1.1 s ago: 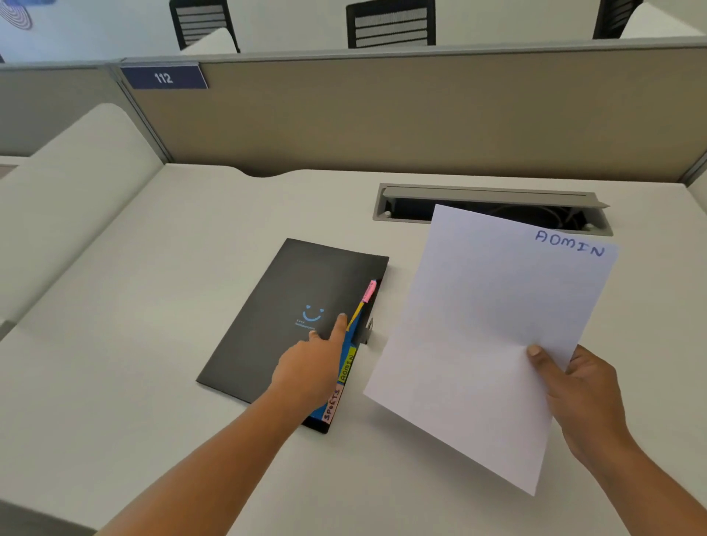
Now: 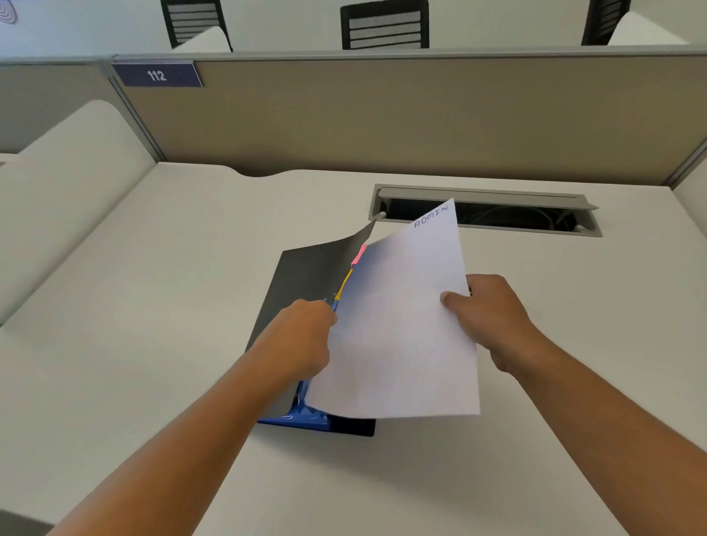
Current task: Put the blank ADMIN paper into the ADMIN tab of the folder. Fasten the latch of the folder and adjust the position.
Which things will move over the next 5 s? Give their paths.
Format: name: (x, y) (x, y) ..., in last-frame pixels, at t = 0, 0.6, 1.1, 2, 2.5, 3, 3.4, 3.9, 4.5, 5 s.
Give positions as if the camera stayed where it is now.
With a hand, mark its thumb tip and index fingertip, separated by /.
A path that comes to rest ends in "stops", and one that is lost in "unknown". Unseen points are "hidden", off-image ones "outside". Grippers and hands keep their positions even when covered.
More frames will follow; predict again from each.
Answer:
white paper marked ADMIN: (398, 326) (373, 320) (366, 336) (358, 316) (358, 311) hidden hidden hidden hidden hidden
black folder with colored tabs: (315, 332) (308, 327) (312, 333) (307, 327) (305, 325) (300, 322) (306, 326) (339, 351) (362, 365) (377, 357)
left hand: (315, 338)/(330, 322) (312, 338)/(327, 326) (324, 340)/(335, 339) (331, 337)/(339, 327) (344, 335)/(342, 314) (349, 345)/(362, 302) (324, 350)/(295, 305) (337, 370)/(281, 326) (314, 343)/(314, 336) (329, 337)/(327, 329)
right hand: (448, 297)/(439, 303) (426, 294)/(422, 300) (368, 313)/(372, 309) (334, 351)/(350, 318) (348, 336)/(366, 310) (384, 357)/(387, 351) (381, 323)/(394, 315) (426, 321)/(424, 348) (414, 344)/(431, 339) (423, 347)/(426, 343)

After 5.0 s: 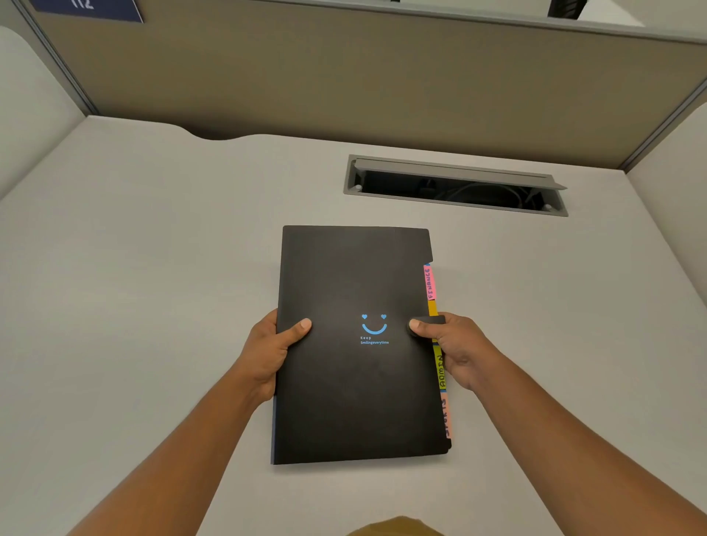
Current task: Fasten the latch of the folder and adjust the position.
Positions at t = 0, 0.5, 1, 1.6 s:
black folder with colored tabs: (360, 338) (377, 326) (410, 289) (413, 284)
left hand: (309, 319)/(305, 310) (315, 304)/(311, 294) (354, 278)/(351, 272) (400, 307)/(367, 276)
right hand: (407, 326)/(409, 322) (443, 310)/(440, 302) (476, 279)/(482, 270) (426, 314)/(449, 284)

